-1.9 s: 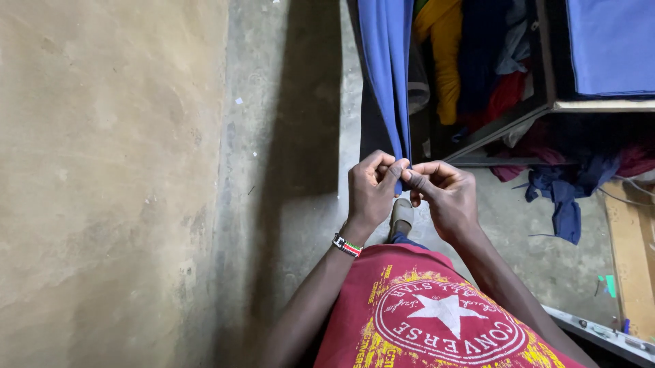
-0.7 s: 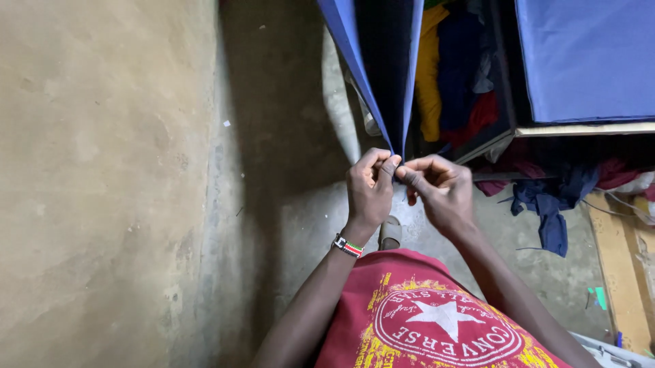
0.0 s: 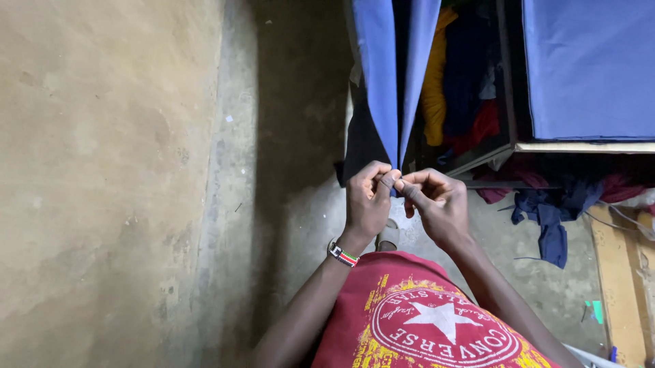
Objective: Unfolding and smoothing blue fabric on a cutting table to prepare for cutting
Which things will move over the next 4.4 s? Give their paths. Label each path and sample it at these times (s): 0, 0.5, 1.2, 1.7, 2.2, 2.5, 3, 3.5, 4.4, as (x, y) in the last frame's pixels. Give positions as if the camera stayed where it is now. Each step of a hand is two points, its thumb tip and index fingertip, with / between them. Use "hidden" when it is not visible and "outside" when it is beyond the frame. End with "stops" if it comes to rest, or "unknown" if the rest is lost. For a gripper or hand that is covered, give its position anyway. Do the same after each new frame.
large blue fabric sheet: (387, 77) (382, 63) (369, 71) (372, 92) (390, 105) (408, 94) (400, 86) (395, 69) (397, 52)
left hand: (393, 169)/(395, 179) (392, 164)/(394, 177) (394, 179)/(396, 192) (380, 184)/(383, 197) (251, 170)/(258, 172) (232, 140)/(238, 141) (378, 146)/(380, 147) (402, 150)/(403, 160) (409, 131)/(410, 141)
right hand: (397, 182)/(399, 182) (394, 182)/(395, 182) (398, 197)/(401, 197) (387, 203)/(388, 203) (570, 184)/(578, 182) (622, 171)/(628, 170) (457, 152)/(461, 153) (408, 157)/(411, 158) (417, 138)/(421, 140)

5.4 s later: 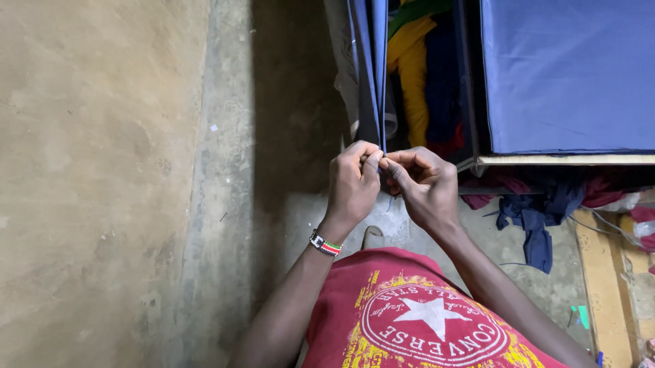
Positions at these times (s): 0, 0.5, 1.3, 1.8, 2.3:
large blue fabric sheet: (368, 70) (370, 69) (372, 56) (371, 45) (365, 76)
left hand: (375, 149)/(381, 161) (378, 148)/(383, 158) (390, 137)/(386, 153) (379, 123)/(375, 143) (388, 129)/(381, 147)
right hand: (383, 161)/(385, 157) (388, 158)/(391, 153) (390, 167)/(388, 157) (425, 190)/(424, 181) (403, 207)/(402, 201)

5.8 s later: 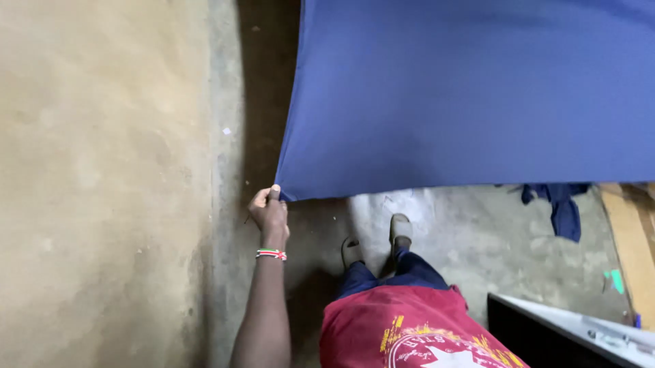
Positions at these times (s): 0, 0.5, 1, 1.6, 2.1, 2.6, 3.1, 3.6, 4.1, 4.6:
large blue fabric sheet: (466, 94) (562, 76) outside outside outside outside outside outside outside outside
left hand: (281, 193)/(284, 191) (343, 173)/(347, 176) (440, 109)/(438, 117) (518, 115)/(520, 122) (501, 114)/(504, 115) (511, 109)/(511, 115) (519, 110)/(520, 117) (530, 110)/(537, 120) (527, 112)/(539, 123) (526, 113)/(534, 122)

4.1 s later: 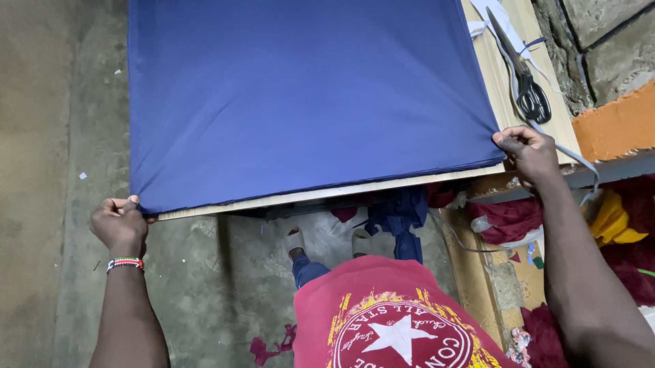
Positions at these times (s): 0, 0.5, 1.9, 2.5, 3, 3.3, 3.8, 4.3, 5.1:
large blue fabric sheet: (307, 97) (306, 100) (312, 107) (311, 108) (311, 107) (311, 106) (311, 103) (309, 112) (311, 106)
left hand: (134, 195)/(132, 209) (131, 197)/(133, 207) (132, 205)/(134, 213) (134, 206)/(135, 215) (135, 208)/(136, 214) (135, 207)/(137, 215) (136, 208)/(138, 215) (139, 207)/(138, 214) (143, 210)/(127, 203)
right hand: (494, 136)/(500, 138) (492, 138)/(500, 140) (498, 143)/(502, 141) (497, 143)/(502, 143) (494, 145)/(501, 145) (495, 145)/(501, 145) (497, 144)/(503, 145) (496, 145)/(501, 144) (495, 150)/(484, 124)

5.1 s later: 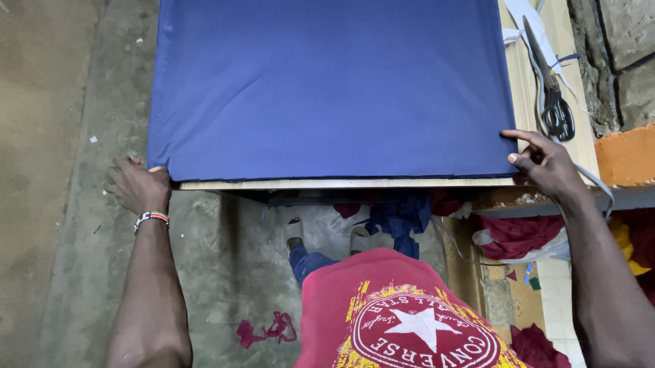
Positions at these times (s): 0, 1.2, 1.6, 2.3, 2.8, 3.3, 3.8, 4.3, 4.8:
left hand: (151, 175)/(137, 166) (202, 150)/(202, 136) (246, 103)/(201, 121) (274, 118)/(220, 113) (272, 122)/(228, 107) (271, 123)/(230, 108) (272, 122)/(232, 109) (270, 123)/(231, 107) (181, 144)/(157, 122)
right hand: (511, 158)/(504, 132) (505, 160)/(492, 138) (505, 162)/(493, 140) (506, 161)/(493, 139) (508, 160)/(498, 136) (463, 139)/(483, 139) (406, 120)/(438, 91) (439, 121)/(479, 98) (435, 118)/(476, 97)

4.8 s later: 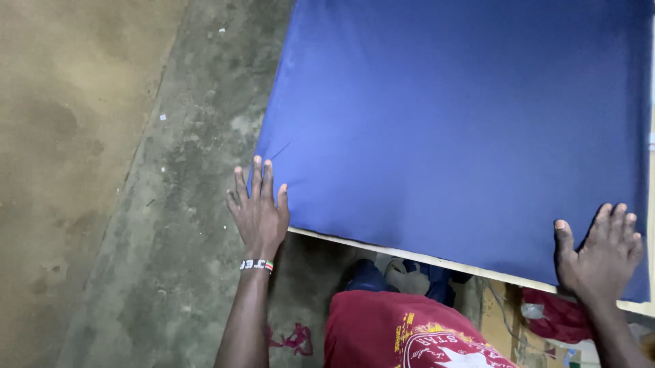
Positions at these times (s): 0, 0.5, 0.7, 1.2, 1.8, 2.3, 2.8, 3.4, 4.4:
left hand: (286, 186)/(269, 161) (312, 147)/(300, 134) (431, 135)/(419, 102) (618, 195)/(620, 145) outside outside outside outside outside
right hand: (563, 223)/(612, 206) (560, 217)/(607, 199) (562, 218)/(609, 201) (566, 217)/(612, 201) (600, 226)/(605, 217) (595, 65)/(631, 34) (613, 77)/(653, 35) (605, 63)/(654, 25) outside

